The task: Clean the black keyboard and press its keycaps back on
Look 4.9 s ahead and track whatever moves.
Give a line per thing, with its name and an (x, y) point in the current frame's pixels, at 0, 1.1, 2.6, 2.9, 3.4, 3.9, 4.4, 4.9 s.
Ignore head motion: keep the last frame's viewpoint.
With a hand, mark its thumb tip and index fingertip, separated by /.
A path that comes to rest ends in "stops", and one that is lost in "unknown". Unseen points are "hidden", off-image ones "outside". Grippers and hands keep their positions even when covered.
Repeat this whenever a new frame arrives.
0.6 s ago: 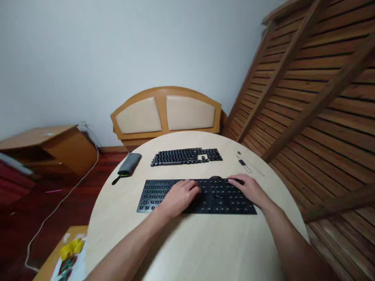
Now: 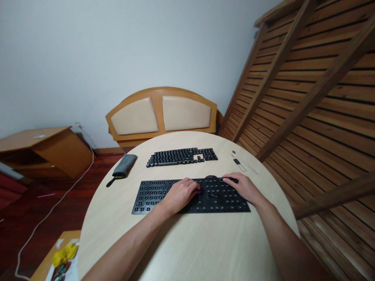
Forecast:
purple cleaning cloth: (199, 191) hidden (191, 199) (187, 200) (233, 174) (225, 179) (221, 176) (219, 179)
left hand: (197, 190)/(199, 191) (204, 176)/(205, 176) (189, 195)/(187, 195) (184, 196)/(177, 197) (172, 196)/(168, 174) (175, 206)/(172, 178) stops
right hand: (224, 179)/(222, 179) (224, 179)/(221, 178) (224, 176)/(221, 174) (200, 195)/(199, 182) (229, 172)/(227, 167) (222, 180)/(219, 176) (220, 180)/(215, 176) (217, 177)/(213, 176)

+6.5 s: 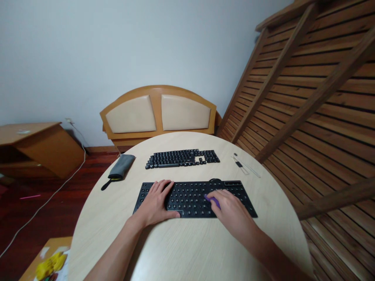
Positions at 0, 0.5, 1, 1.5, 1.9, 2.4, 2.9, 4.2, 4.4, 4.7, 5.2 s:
purple cleaning cloth: (213, 201) (203, 191) (206, 192) (207, 190) (207, 192) (212, 191) (208, 185) (219, 183) (218, 183) (227, 197) (232, 213)
right hand: (214, 199)/(206, 200) (208, 193)/(204, 195) (209, 192)/(205, 194) (210, 187)/(205, 192) (211, 191)/(206, 193) (215, 192)/(209, 193) (213, 187)/(206, 186) (223, 185)/(216, 180) (224, 190)/(216, 184) (229, 201)/(222, 196) (233, 214)/(224, 207)

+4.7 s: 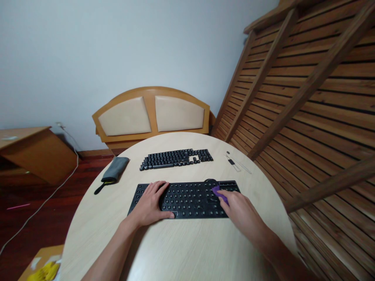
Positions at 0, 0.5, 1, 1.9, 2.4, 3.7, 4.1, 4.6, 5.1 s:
purple cleaning cloth: (220, 194) (224, 209) (184, 185) (160, 185) (185, 181) (144, 195) (156, 194) (172, 192) (201, 190)
left hand: (174, 216)/(170, 183) (175, 217)/(171, 184) (178, 219)/(170, 184) (166, 212)/(155, 179) (166, 211)/(155, 181) (150, 210)/(150, 182) stops
right hand: (222, 198)/(216, 193) (225, 210)/(217, 204) (186, 185)/(181, 182) (162, 184)/(160, 187) (189, 180)/(186, 183) (147, 194)/(145, 194) (150, 200)/(151, 193) (177, 191)/(176, 195) (205, 190)/(203, 193)

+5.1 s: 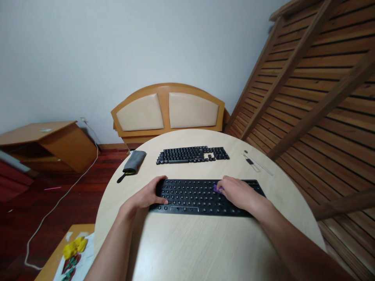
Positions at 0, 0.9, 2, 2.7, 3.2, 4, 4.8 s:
purple cleaning cloth: (217, 188) (220, 191) (226, 180) (229, 203) (204, 186) (198, 190) (200, 191)
right hand: (223, 188)/(219, 191) (222, 190)/(217, 192) (227, 179)/(224, 179) (238, 213)/(228, 211) (207, 190)/(202, 189) (200, 195)/(201, 197) (203, 203)/(204, 205)

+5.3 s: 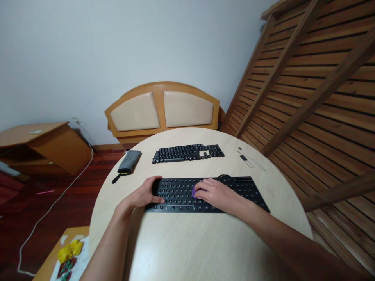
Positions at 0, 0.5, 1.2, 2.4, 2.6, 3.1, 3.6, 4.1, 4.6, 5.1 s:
purple cleaning cloth: (195, 192) (196, 192) (202, 183) (197, 184) (197, 184) (197, 185) (198, 185) (199, 188) (201, 190) (202, 194)
right hand: (199, 196)/(195, 197) (199, 197)/(196, 200) (205, 184)/(201, 186) (199, 190)/(195, 191) (201, 189)/(196, 189) (203, 189)/(198, 190) (202, 194)/(198, 197) (203, 198)/(200, 201) (204, 195)/(199, 195) (208, 199)/(203, 200)

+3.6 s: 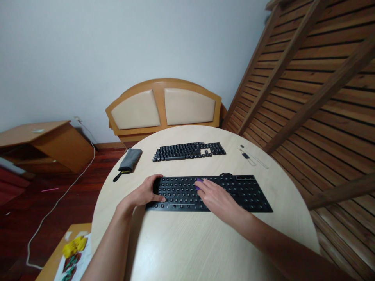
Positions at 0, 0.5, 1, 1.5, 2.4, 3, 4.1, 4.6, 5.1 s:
purple cleaning cloth: (199, 183) (200, 186) (202, 189) (203, 192) (201, 176) (200, 178) (203, 182) (204, 186) (206, 190)
right hand: (203, 192)/(199, 195) (204, 197)/(201, 200) (205, 193)/(200, 194) (209, 197)/(204, 198) (203, 180)/(199, 178) (204, 184)/(201, 185) (207, 190)/(204, 190) (208, 192)/(204, 193) (210, 196)/(208, 199)

